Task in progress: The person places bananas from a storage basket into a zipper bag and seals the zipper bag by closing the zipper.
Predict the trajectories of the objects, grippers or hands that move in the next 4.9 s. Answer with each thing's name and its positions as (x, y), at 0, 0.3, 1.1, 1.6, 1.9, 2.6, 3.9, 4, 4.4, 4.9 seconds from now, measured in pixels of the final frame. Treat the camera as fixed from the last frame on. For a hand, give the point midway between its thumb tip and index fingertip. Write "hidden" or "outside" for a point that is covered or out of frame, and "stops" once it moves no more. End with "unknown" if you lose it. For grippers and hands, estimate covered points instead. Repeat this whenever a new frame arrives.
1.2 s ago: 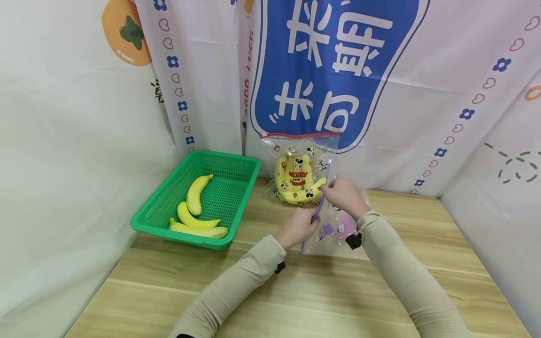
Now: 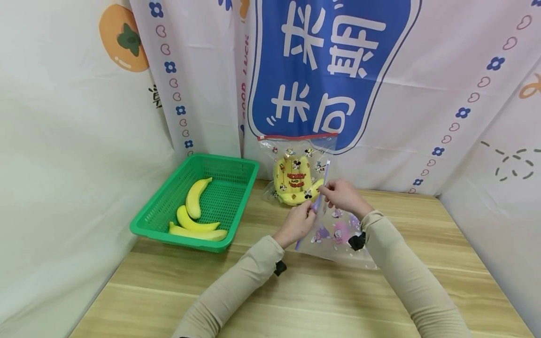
left hand: (306, 213) (305, 210) (292, 208) (281, 208) (277, 211) (285, 207) (210, 178) (205, 179) (195, 183) (193, 193)
right hand: (314, 193) (317, 192) (318, 195) (326, 192) (329, 192) (324, 193) (320, 200) stops

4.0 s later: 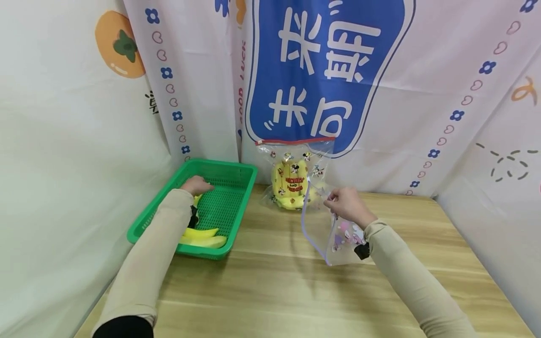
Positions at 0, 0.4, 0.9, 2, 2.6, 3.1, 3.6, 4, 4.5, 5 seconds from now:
yellow banana: (196, 200) (195, 201) (200, 202) (205, 201) (208, 181) (228, 179) (262, 190) (284, 201) (295, 211) (301, 218)
left hand: (203, 184) (193, 188) (191, 198) (200, 200) (202, 176) (221, 173) (256, 183) (278, 193) (288, 203) (294, 207)

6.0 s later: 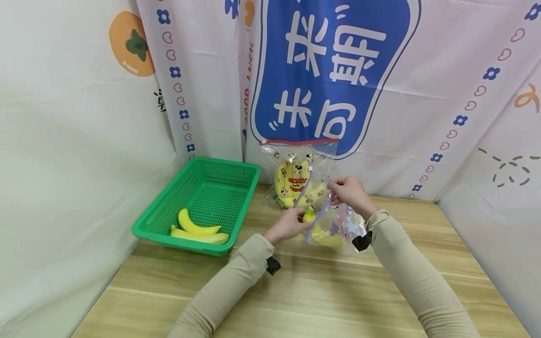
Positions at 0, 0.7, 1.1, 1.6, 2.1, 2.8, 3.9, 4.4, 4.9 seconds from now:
curved yellow banana: (193, 227) (193, 227) (193, 227) (193, 227) (193, 227) (193, 227) (214, 224) (218, 223) (218, 218)
left hand: (305, 222) (307, 220) (287, 209) (243, 187) (212, 190) (188, 193) (194, 202) (200, 205) (202, 203)

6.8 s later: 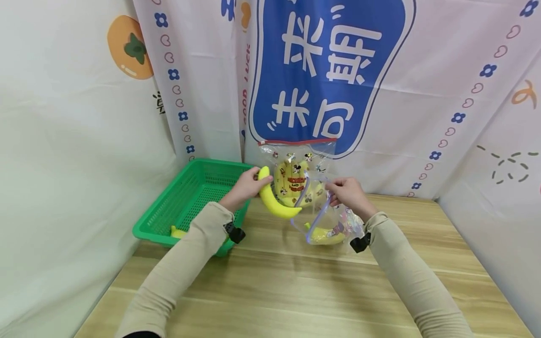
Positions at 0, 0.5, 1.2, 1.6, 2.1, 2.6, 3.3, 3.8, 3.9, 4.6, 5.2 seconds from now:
curved yellow banana: (274, 204) (298, 214) (307, 223) (314, 226) (318, 225) (319, 223) (323, 222) stops
long pale yellow banana: (179, 234) (179, 234) (179, 234) (179, 234) (179, 234) (179, 234) (179, 234) (179, 234) (179, 234) (179, 234) (202, 225)
left hand: (263, 176) (287, 188) (298, 200) (301, 209) (301, 210) (299, 209) (296, 207) (240, 195) (234, 197) (227, 229) (220, 238)

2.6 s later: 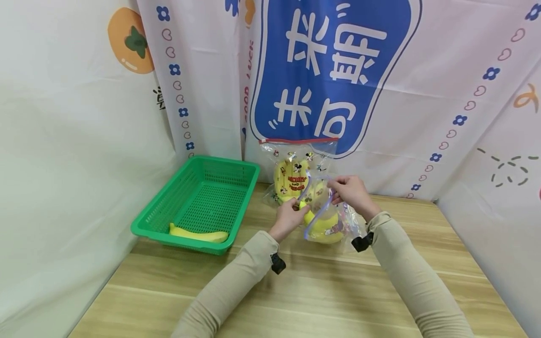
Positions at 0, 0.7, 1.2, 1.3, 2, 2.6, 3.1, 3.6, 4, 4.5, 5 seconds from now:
long pale yellow banana: (200, 237) (200, 237) (200, 237) (200, 237) (200, 237) (210, 227) (207, 227) (208, 225) (207, 224) (206, 217) (209, 216)
left hand: (300, 209) (297, 207) (240, 193) (234, 195) (226, 227) (220, 236) (219, 223) (215, 219) (207, 221) (209, 209) (215, 202)

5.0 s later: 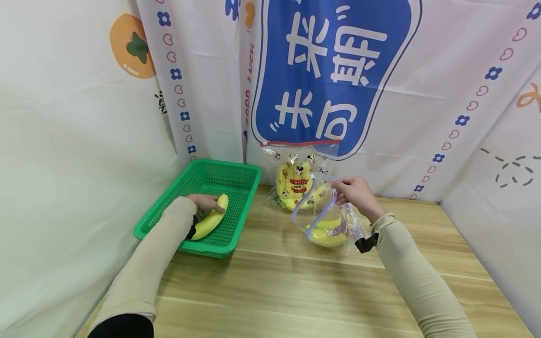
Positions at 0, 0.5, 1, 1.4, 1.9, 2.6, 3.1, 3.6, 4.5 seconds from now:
long pale yellow banana: (211, 221) (215, 211) (220, 189) (233, 177) (260, 186) (290, 195) (306, 202) (315, 211) (328, 224)
left hand: (217, 205) (216, 193) (210, 169) (217, 160) (238, 166) (265, 184) (279, 196) (293, 206) (305, 221)

